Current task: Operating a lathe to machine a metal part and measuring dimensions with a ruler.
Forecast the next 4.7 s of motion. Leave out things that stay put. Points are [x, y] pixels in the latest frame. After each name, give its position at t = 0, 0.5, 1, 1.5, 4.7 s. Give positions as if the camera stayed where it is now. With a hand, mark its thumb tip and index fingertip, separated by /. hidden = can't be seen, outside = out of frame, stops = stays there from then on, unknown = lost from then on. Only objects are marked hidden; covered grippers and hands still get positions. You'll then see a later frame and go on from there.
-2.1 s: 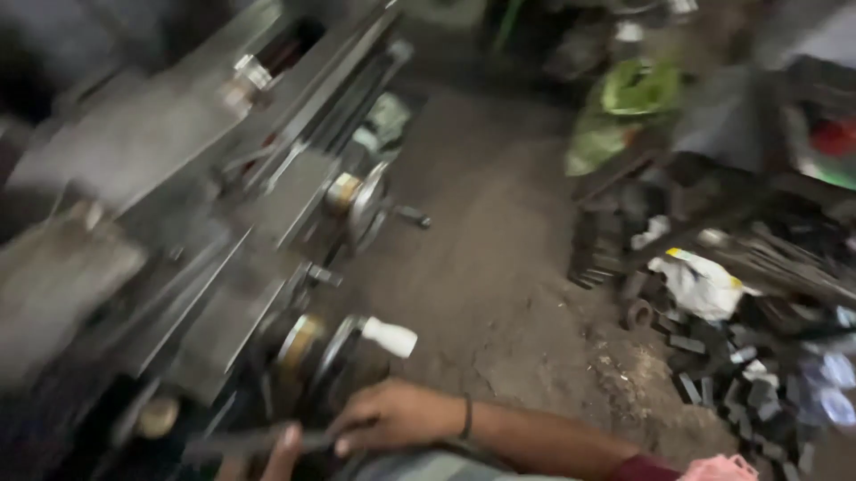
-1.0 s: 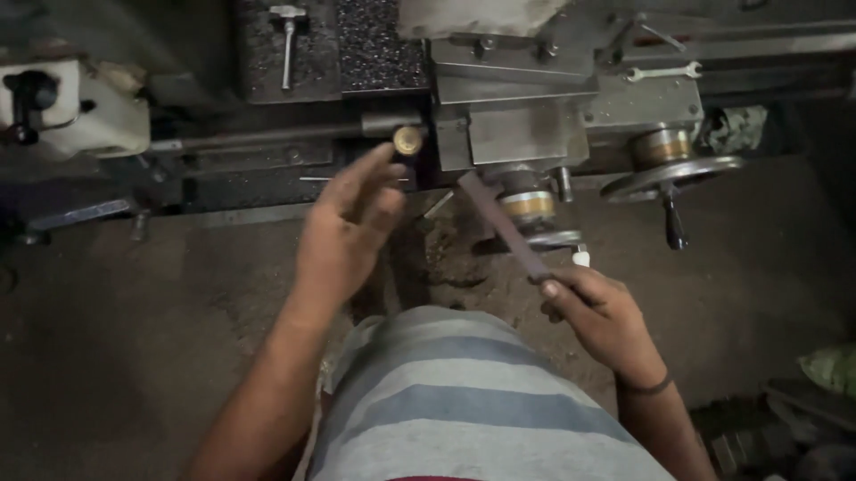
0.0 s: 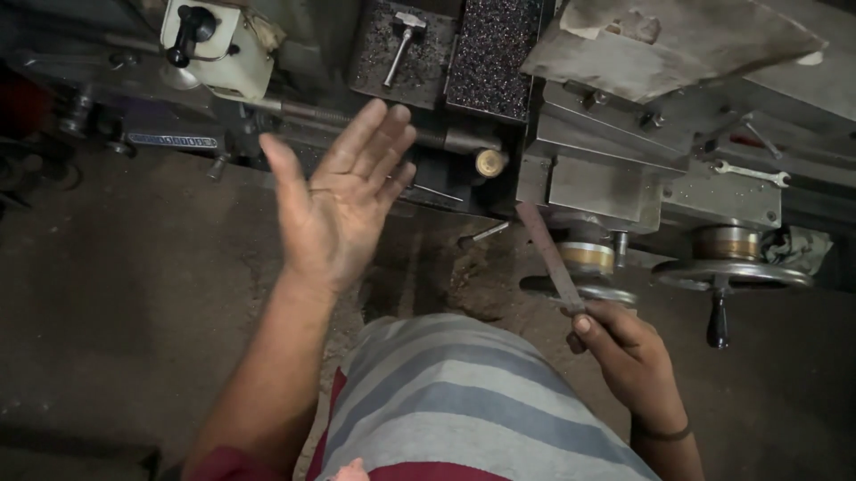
steel ruler: [551, 259] [542, 255] [543, 212] [465, 186] hidden
left hand: [259, 148]/[379, 107] [342, 133]/[348, 120] [476, 237]/[490, 202] [477, 186]/[493, 194] unknown
right hand: [580, 324]/[570, 318] [576, 323]/[564, 311] [558, 292]/[547, 280] [405, 296]/[394, 234] outside

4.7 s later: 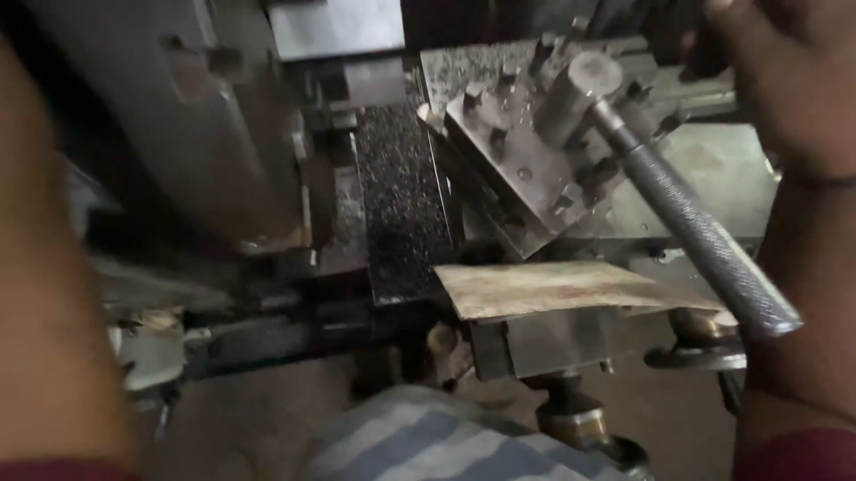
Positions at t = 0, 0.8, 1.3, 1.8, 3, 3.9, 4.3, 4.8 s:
steel ruler: hidden hidden hidden outside [423, 24] [379, 73] [370, 56] [372, 62]
large lathe chuck: hidden hidden [163, 118] [196, 134] [144, 116] [131, 145] [142, 141] [155, 150]

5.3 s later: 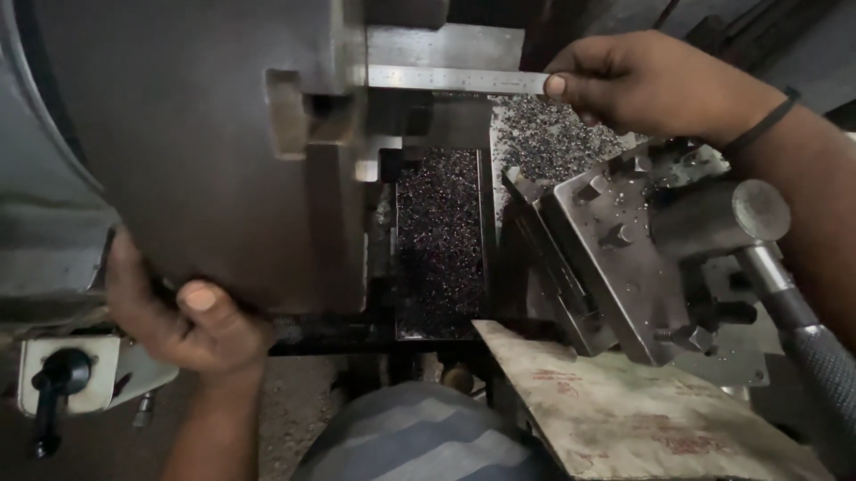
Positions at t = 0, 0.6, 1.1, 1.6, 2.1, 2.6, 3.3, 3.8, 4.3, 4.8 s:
steel ruler: [459, 80] [469, 71] [483, 71] [484, 72] [482, 81] [678, 289] outside outside stops
large lathe chuck: [214, 147] [200, 134] [209, 120] [209, 121] [204, 134] [278, 209] [283, 258] [264, 343] stops
handwheel with white handle: hidden hidden hidden hidden hidden outside outside outside outside [564, 470]
left hand: [200, 297]/[131, 238] [194, 308]/[120, 247] [195, 309]/[167, 245] [191, 322]/[123, 258] [206, 314]/[136, 242] [189, 276]/[136, 228] [219, 239]/[150, 200] outside/[361, 466] outside outside
right hand: [552, 92]/[552, 93] [555, 87]/[552, 84] [557, 90]/[553, 86] [558, 91]/[555, 85] [566, 92]/[560, 89] outside [796, 350]/[798, 350] outside outside outside

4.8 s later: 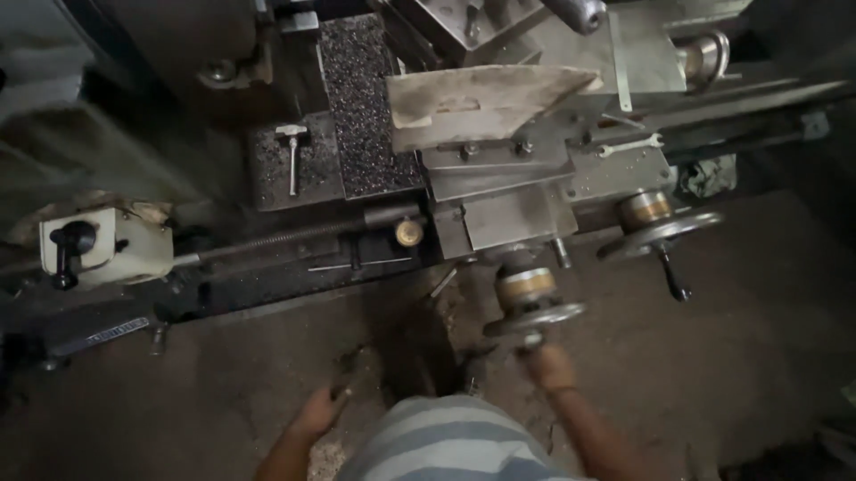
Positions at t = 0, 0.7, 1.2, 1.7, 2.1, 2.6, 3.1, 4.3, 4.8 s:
left hand: [351, 392]/[346, 393] [343, 402]/[334, 408] [338, 415]/[329, 426] [336, 408]/[326, 424] [336, 403]/[328, 407] [334, 411]/[327, 427] [330, 413]/[321, 420] [343, 404]/[335, 400] [235, 357]/[213, 353]
right hand: [518, 352]/[531, 357] [553, 348]/[552, 346] [547, 352]/[550, 353] [552, 359]/[542, 353] [514, 372]/[513, 357] [528, 349]/[528, 353] [540, 350]/[533, 343] [537, 363]/[542, 370] [538, 353]/[541, 358]

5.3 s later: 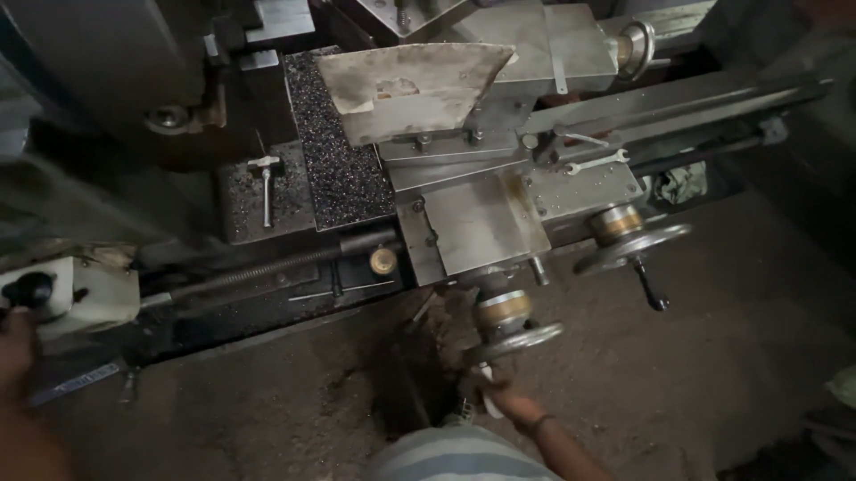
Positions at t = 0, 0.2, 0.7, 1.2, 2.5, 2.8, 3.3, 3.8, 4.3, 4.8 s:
handwheel with white handle: [514, 343] [513, 343] [513, 343] [513, 343] [492, 347] [504, 355] stops
black rotary switch lever: [23, 297] [29, 313] [42, 278] hidden [54, 267] hidden hidden hidden hidden hidden
left hand: [31, 323]/[10, 323] [35, 313]/[10, 310] [47, 281]/[38, 280] [379, 407]/[354, 409] [459, 359]/[440, 350] [480, 354]/[450, 344] [626, 267]/[592, 252] [633, 265]/[591, 251] [638, 260]/[596, 262] [641, 259]/[599, 260]
right hand: [481, 377]/[477, 377] [538, 388]/[530, 392] [544, 474]/[551, 475] [588, 431]/[590, 423] unknown

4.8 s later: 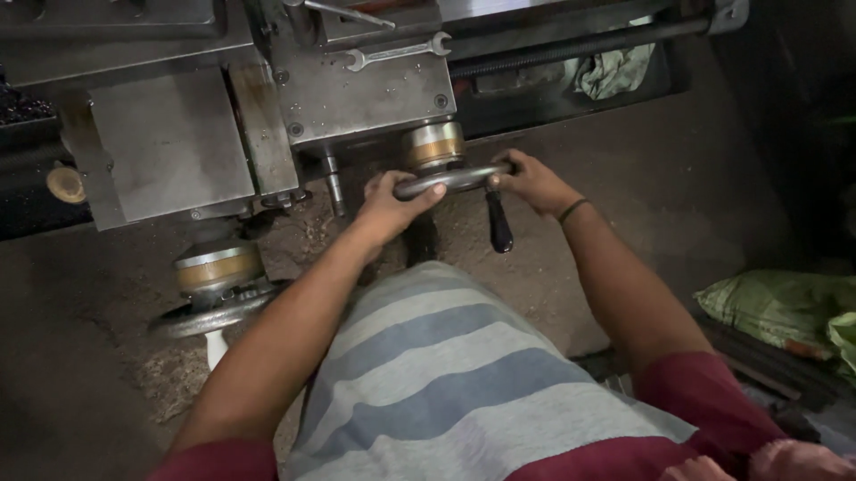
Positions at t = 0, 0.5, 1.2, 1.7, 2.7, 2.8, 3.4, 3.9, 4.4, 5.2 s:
handwheel with white handle: [218, 311] [218, 311] [218, 311] [218, 311] [218, 311] [218, 311] [218, 311] [218, 311] [218, 311] [193, 299]
handwheel with black handle: [453, 179] [450, 180] [451, 176] [467, 176] [467, 175] [467, 175] [430, 194] stops
left hand: [442, 193]/[412, 182] [430, 194]/[408, 194] [375, 186]/[376, 185] [282, 197]/[303, 179] [319, 181]/[283, 189] [323, 183]/[281, 195] [372, 303]/[352, 295] [297, 381]/[287, 377] [156, 335]/[168, 323] [143, 316]/[133, 287]
right hand: [488, 181]/[494, 164] [484, 187]/[497, 166] [487, 178]/[500, 158] [503, 174]/[513, 164] [501, 173]/[511, 168] [501, 174]/[507, 164] [486, 169]/[491, 179] [358, 256]/[369, 252] [227, 303]/[230, 278] [272, 277]/[271, 268]

